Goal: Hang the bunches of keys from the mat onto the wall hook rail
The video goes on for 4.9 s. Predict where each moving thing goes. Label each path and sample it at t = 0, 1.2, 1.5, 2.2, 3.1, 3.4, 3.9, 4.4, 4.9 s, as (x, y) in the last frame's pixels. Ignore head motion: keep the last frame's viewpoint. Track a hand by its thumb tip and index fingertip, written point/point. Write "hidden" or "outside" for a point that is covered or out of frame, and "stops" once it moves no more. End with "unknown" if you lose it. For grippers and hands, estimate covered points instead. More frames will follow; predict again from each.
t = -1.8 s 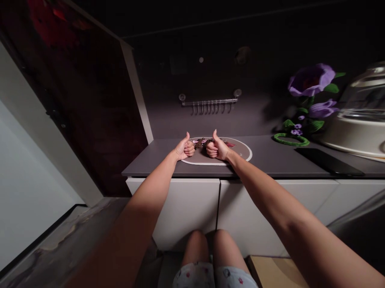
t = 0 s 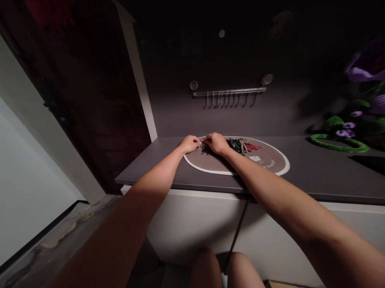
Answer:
small bunch of silver keys: (199, 144) (200, 138) (201, 137) (211, 123) (207, 108) (207, 112) stops
left hand: (201, 143)/(201, 145) (202, 130)/(200, 130) (204, 130)/(202, 130) (202, 132)/(202, 139) (202, 132)/(203, 138) (200, 132)/(202, 137) (198, 132)/(202, 136) (200, 135)/(202, 136) (204, 140)/(203, 143)
right hand: (207, 141)/(204, 141) (203, 133)/(202, 134) (203, 132)/(202, 133) (212, 116)/(213, 119) (211, 102)/(209, 102) (211, 107)/(210, 106) (210, 111)/(209, 110) (209, 119)/(209, 116) (212, 137)/(210, 137)

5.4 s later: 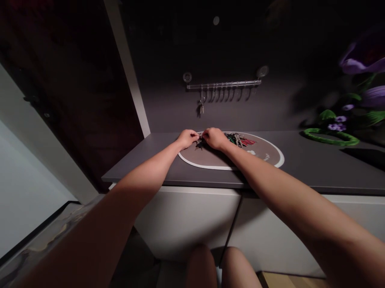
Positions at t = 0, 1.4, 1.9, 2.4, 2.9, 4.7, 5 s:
keys with pink loop strap: (202, 138) (201, 131) (200, 130) (203, 130) (209, 122) hidden (211, 110)
left hand: (199, 138)/(199, 138) (196, 125)/(195, 125) (197, 119)/(193, 120) (200, 121)/(198, 122) (199, 130)/(200, 134) (200, 132)/(201, 133) (203, 135)/(202, 135)
right hand: (205, 136)/(203, 137) (205, 127)/(203, 125) (202, 121)/(200, 122) (205, 119)/(205, 122) (212, 111)/(212, 114) unknown

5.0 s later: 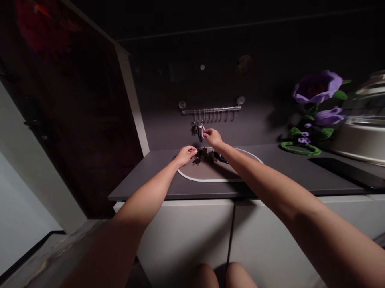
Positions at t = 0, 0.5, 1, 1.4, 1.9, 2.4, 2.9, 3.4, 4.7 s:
bunch of dark metal keys: (197, 162) (197, 162) (195, 159) (196, 154) (197, 153) (203, 146) (206, 124) stops
right hand: (203, 134)/(202, 134) (201, 152)/(198, 153) (200, 155)/(197, 154) (198, 151)/(197, 151) (199, 148)/(198, 148) (204, 140)/(205, 142) (207, 119)/(208, 121) (206, 118)/(206, 119) (210, 136)/(209, 135)

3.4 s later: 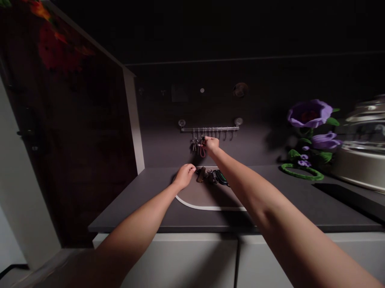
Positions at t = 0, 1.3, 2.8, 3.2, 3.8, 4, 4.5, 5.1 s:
small bunch of black-headed keys: hidden (196, 173) (194, 173) (194, 169) (202, 168) (203, 167) (206, 166) (209, 145)
left hand: (194, 169)/(196, 171) (193, 171)/(194, 171) (192, 170)/(192, 172) (194, 163)/(195, 165) (203, 160)/(202, 161) (203, 160)/(202, 161) (206, 160)/(204, 162) (200, 163)/(201, 167)
right hand: (205, 137)/(205, 137) (208, 155)/(208, 154) (206, 169)/(203, 168) (206, 167)/(203, 166) (205, 163)/(204, 163) (206, 163)/(205, 163) (208, 162)/(208, 162) (210, 141)/(210, 142)

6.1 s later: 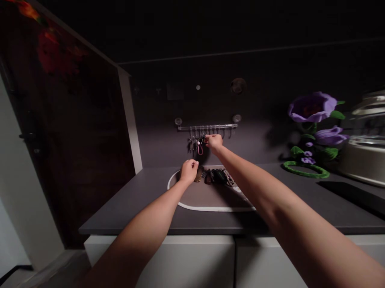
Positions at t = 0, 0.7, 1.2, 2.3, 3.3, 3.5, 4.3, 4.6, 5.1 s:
keys with brown patterned strap: (199, 177) (199, 177) (199, 177) (201, 174) (196, 166) (197, 165) (201, 168) (203, 168) (207, 166)
left hand: (197, 162)/(198, 167) (197, 162)/(198, 166) (197, 166)/(198, 166) (196, 170)/(197, 173) (190, 158)/(195, 157) (189, 157)/(195, 157) (196, 159)/(198, 159) (202, 163)/(202, 166) (201, 161)/(201, 169)
right hand: (206, 137)/(205, 137) (206, 139)/(205, 140) (206, 152)/(204, 152) (205, 167)/(204, 167) (204, 159)/(201, 162) (203, 160)/(201, 163) (207, 156)/(208, 157) (210, 154)/(210, 156) (212, 152)/(211, 155)

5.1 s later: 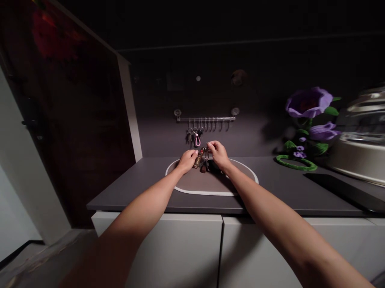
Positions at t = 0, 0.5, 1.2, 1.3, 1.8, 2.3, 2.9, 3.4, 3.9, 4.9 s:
keys with brown patterned strap: (203, 156) (206, 149) (206, 135) (205, 135) (205, 137) (204, 139) stops
left hand: (197, 152)/(197, 159) (195, 153)/(195, 159) (194, 154)/(195, 157) (194, 154)/(195, 157) (194, 155)/(196, 157) (195, 155)/(197, 157) (194, 157)/(195, 157) (196, 164)/(198, 163) (195, 160)/(196, 162) (198, 153)/(197, 154)
right hand: (208, 143)/(208, 146) (212, 135)/(212, 139) (209, 123)/(207, 127) (209, 123)/(207, 126) (210, 128)/(208, 129) (209, 131)/(209, 130) (208, 140)/(207, 139) (207, 156)/(203, 156) (203, 157)/(200, 156) (200, 155)/(199, 157)

